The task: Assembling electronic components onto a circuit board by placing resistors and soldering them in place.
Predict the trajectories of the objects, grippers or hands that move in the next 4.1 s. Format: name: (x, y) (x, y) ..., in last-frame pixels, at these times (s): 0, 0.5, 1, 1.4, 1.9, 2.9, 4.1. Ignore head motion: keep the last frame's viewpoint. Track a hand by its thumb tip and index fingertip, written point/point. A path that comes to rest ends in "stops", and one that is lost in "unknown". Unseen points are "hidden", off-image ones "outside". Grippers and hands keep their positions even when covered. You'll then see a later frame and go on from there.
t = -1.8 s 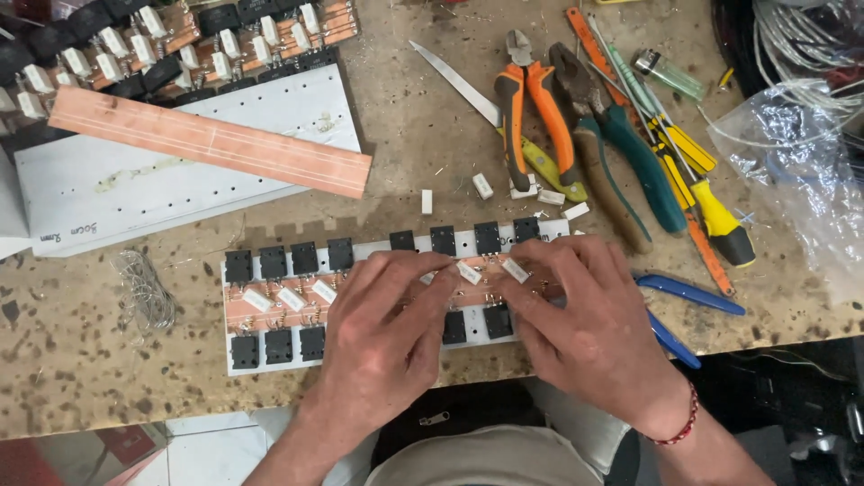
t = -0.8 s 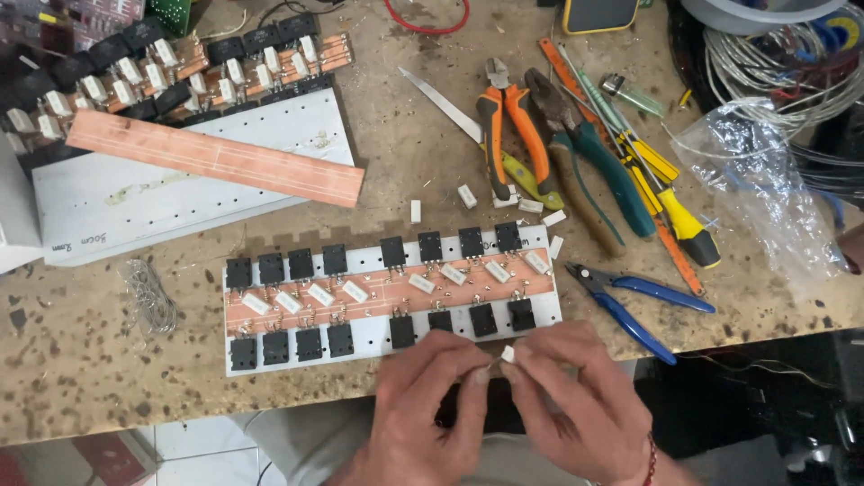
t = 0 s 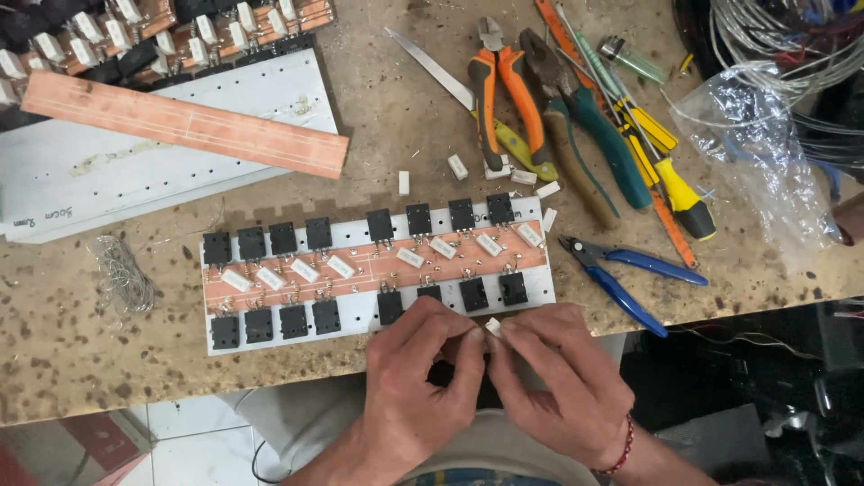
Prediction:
white ceramic resistor: (493, 325) (481, 283) (487, 284) (505, 273) (500, 295) (477, 252) (490, 260)
left hand: (474, 327)/(476, 337) (458, 287)/(460, 292) (466, 290)/(462, 309) (470, 298)/(475, 295) (476, 295)/(474, 313) (389, 270)/(401, 267) (468, 252)/(469, 258)
right hand: (489, 344)/(502, 331) (487, 293)/(501, 282) (487, 297)/(499, 289) (513, 284)/(522, 281) (502, 303)/(513, 297) (479, 255)/(489, 255) (517, 265)/(521, 261)

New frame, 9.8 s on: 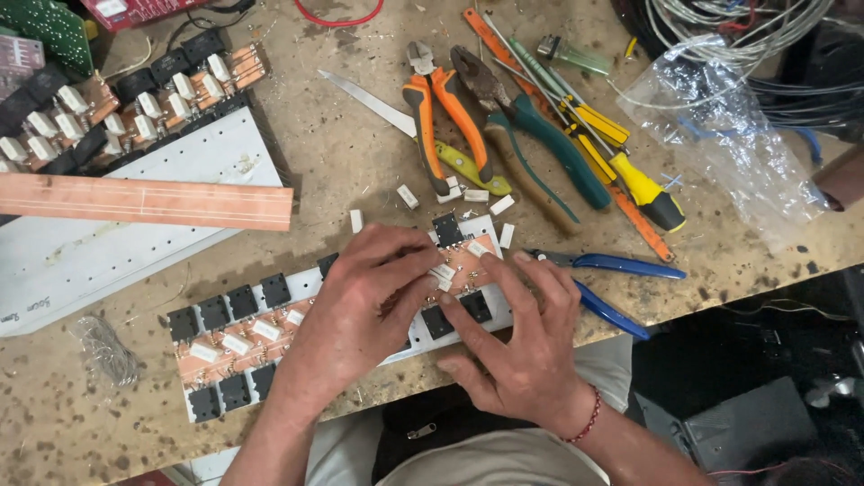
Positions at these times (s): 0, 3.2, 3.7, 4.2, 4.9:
orange-handled soldering iron: hidden hidden (704, 244) (640, 314) (604, 307)
coil of solder wire: (107, 352) (107, 352) (180, 384) (291, 432) (358, 399)
left hand: (435, 277)/(443, 256) outside (9, 386)/(36, 386) (389, 445)/(391, 436) (440, 364)/(432, 358)

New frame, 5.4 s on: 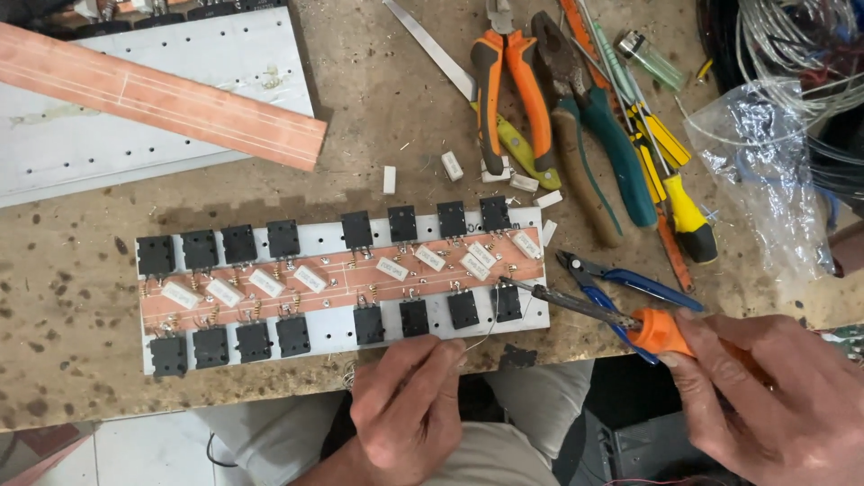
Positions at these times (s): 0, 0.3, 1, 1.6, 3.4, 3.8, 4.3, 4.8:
orange-handled soldering iron: (651, 329) (649, 329) (646, 328) (646, 328) (612, 278) (630, 345) (610, 338) (601, 334)
coil of solder wire: (354, 374) (351, 377) (352, 378) (353, 377) hidden (259, 424) (303, 368) (293, 367)
left hand: (457, 355)/(453, 346) (453, 356)/(451, 342) (456, 358)/(452, 338) (452, 348)/(454, 334) (94, 391)/(73, 338) (415, 394)/(416, 388) (414, 334)/(420, 327) (411, 336)/(412, 329)
right hand: (674, 378)/(685, 321) (669, 372)/(682, 317) (665, 370)/(680, 317) (664, 370)/(678, 317) (614, 323)/(631, 271) (652, 382)/(667, 332) (638, 373)/(648, 324) (623, 361)/(636, 319)

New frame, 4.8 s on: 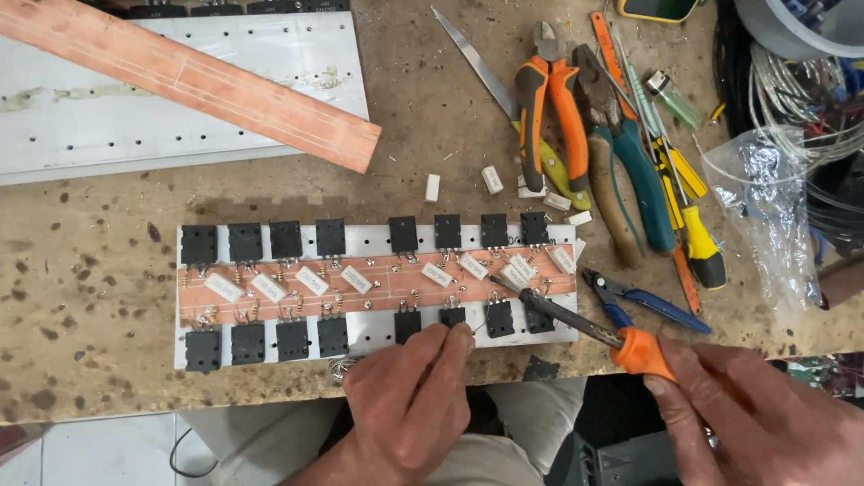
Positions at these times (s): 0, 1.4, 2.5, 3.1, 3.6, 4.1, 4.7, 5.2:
orange-handled soldering iron: (632, 350) (631, 356) (631, 358) (639, 358) (749, 348) (855, 356) (646, 369) (628, 363)
left hand: (460, 342)/(463, 335) (462, 340)/(466, 328) (451, 323)/(467, 319) (453, 323)/(466, 322) (435, 374)/(441, 379) (355, 413)/(361, 395) (447, 325)/(471, 325) (460, 314)/(471, 310)
right hand: (653, 375)/(666, 336) (649, 402)/(662, 352) (659, 412)/(658, 357) (661, 402)/(672, 350) (759, 384)/(784, 337) (823, 387)/(822, 375) (674, 412)/(687, 368) (649, 399)/(663, 350)

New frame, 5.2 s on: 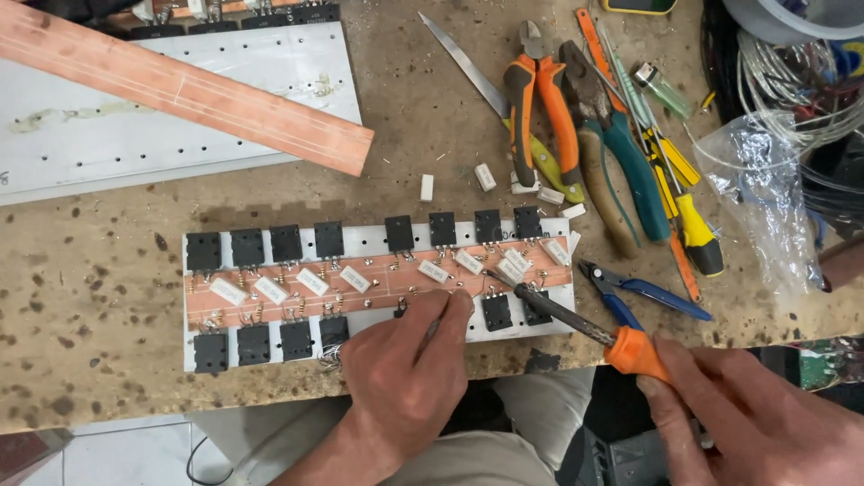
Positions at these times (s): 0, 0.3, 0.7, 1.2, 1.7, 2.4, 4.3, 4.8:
orange-handled soldering iron: (626, 350) (625, 348) (627, 348) (637, 347) (627, 348) (627, 347) outside hidden
right hand: (648, 384)/(660, 335) (647, 378)/(657, 333) (647, 376)/(660, 333) (662, 379)/(676, 342) (648, 387)/(658, 336) (649, 386)/(662, 335) outside unknown

